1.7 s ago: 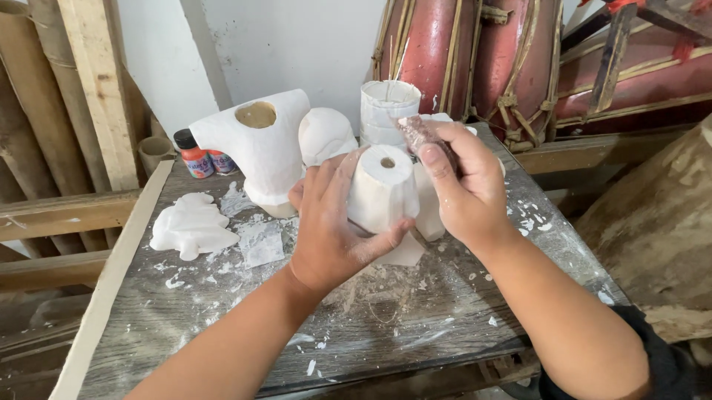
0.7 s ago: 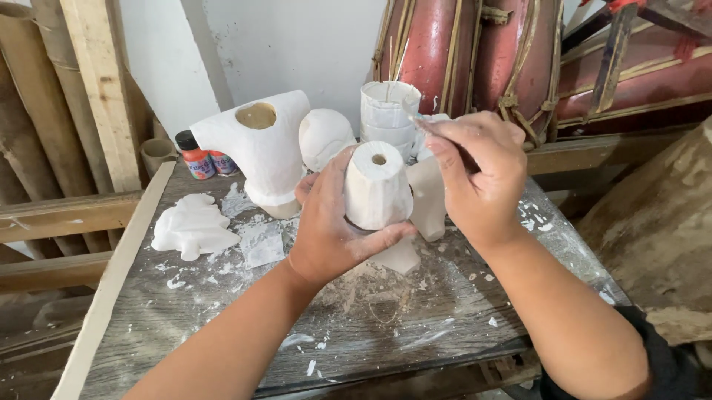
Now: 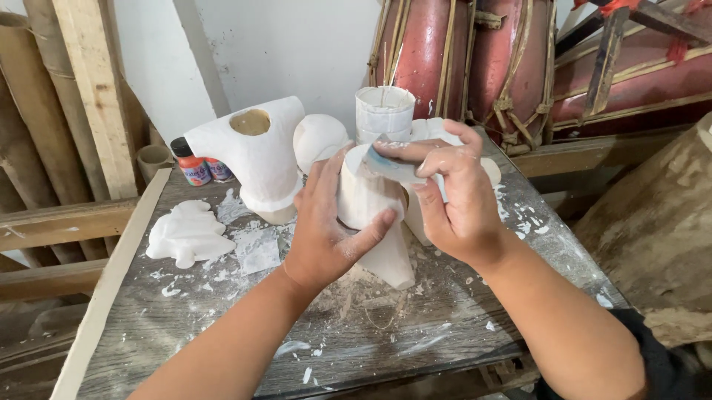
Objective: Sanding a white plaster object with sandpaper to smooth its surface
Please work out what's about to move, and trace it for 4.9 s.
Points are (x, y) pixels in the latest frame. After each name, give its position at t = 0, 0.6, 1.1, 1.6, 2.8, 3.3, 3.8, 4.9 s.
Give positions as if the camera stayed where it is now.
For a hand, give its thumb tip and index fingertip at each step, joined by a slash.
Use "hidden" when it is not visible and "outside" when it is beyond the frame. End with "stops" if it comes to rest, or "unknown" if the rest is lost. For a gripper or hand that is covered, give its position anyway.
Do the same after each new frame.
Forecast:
white tapered plaster figure with small hole: (370, 204) (370, 206) (372, 209) (375, 217) (384, 219) (380, 229) (386, 226) (390, 219)
piece of reddish sandpaper with blue-printed backing: (394, 164) (390, 164) (385, 156) (408, 149) (404, 151) (385, 178) (392, 168) (404, 156)
left hand: (392, 217)/(354, 148) (401, 224)/(360, 154) (413, 242)/(360, 158) (395, 244)/(377, 165) (399, 247)/(386, 172) (396, 248)/(386, 179) (403, 255)/(391, 173) (407, 250)/(394, 173)
right hand: (417, 178)/(423, 179) (418, 177)/(390, 170) (397, 178)/(383, 164) (421, 157)/(407, 154) (414, 166)/(392, 177) (397, 209)/(377, 220) (413, 177)/(387, 174) (419, 164)/(393, 163)

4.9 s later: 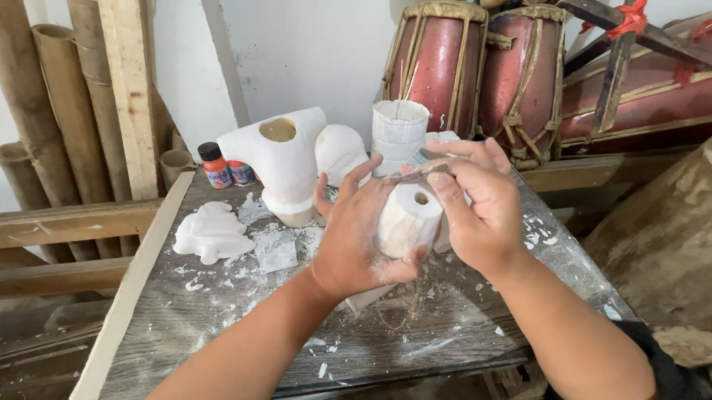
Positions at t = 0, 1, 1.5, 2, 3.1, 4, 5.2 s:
white tapered plaster figure with small hole: (406, 227) (389, 231) (402, 229) (394, 231) (399, 229) (394, 229) (391, 220)
piece of reddish sandpaper with blue-printed backing: (423, 168) (407, 188) (421, 169) (402, 186) (409, 178) (406, 177) (422, 162)
left hand: (422, 256)/(411, 183) (406, 243)/(392, 172) (416, 258)/(403, 184) (414, 253)/(398, 171) (418, 256)/(396, 175) (415, 252)/(399, 173) (412, 245)/(389, 177)
right hand: (437, 175)/(412, 173) (411, 207)/(391, 214) (435, 178)/(417, 174) (421, 202)/(394, 204) (422, 194)/(406, 203) (418, 199)/(396, 203) (425, 178)/(404, 188)

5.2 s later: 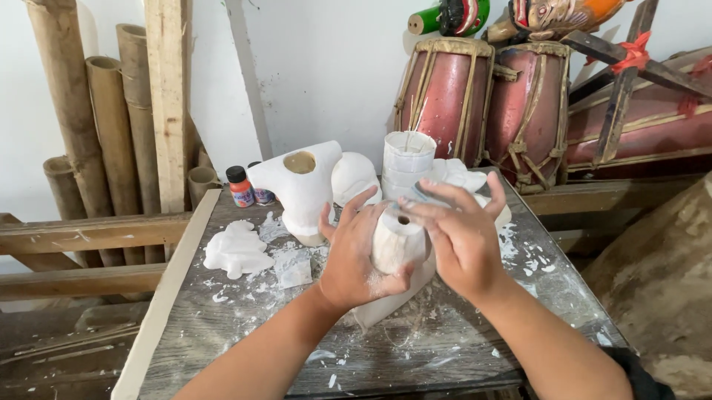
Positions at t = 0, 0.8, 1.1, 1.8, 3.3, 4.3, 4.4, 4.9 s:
piece of reddish sandpaper with blue-printed backing: (425, 199) (429, 197) (431, 199) (408, 223) (413, 208) (419, 204) (424, 202) (447, 196)
left hand: (415, 271)/(396, 209) (413, 270)/(394, 206) (411, 269)/(392, 206) (415, 274)/(396, 205) (414, 271)/(396, 207) (419, 270)/(397, 209) (417, 270)/(396, 208) (367, 231)/(392, 203)
right hand: (427, 213)/(408, 221) (434, 210)/(419, 217) (429, 214)/(413, 218) (416, 243)/(391, 246) (414, 234)/(404, 234) (424, 216)/(417, 212) (422, 218)/(425, 204) (452, 189)/(454, 200)

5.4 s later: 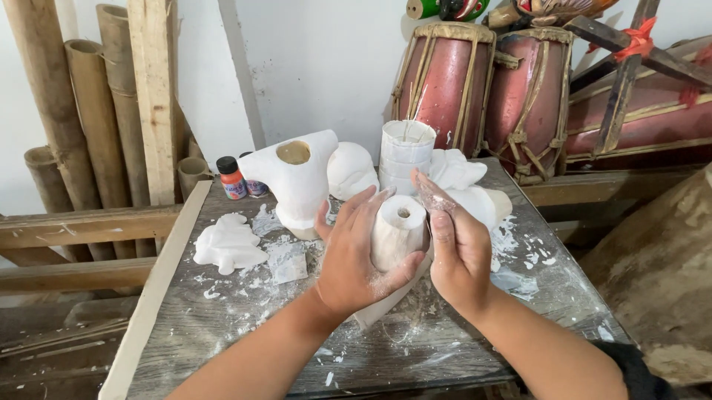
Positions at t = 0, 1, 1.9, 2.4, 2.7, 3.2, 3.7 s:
right hand: (437, 210)/(416, 182) (439, 201)/(408, 230) (443, 212)/(418, 235) (439, 206)/(416, 225) (434, 201)/(415, 187) (430, 197)/(414, 191) (438, 203)/(414, 183)

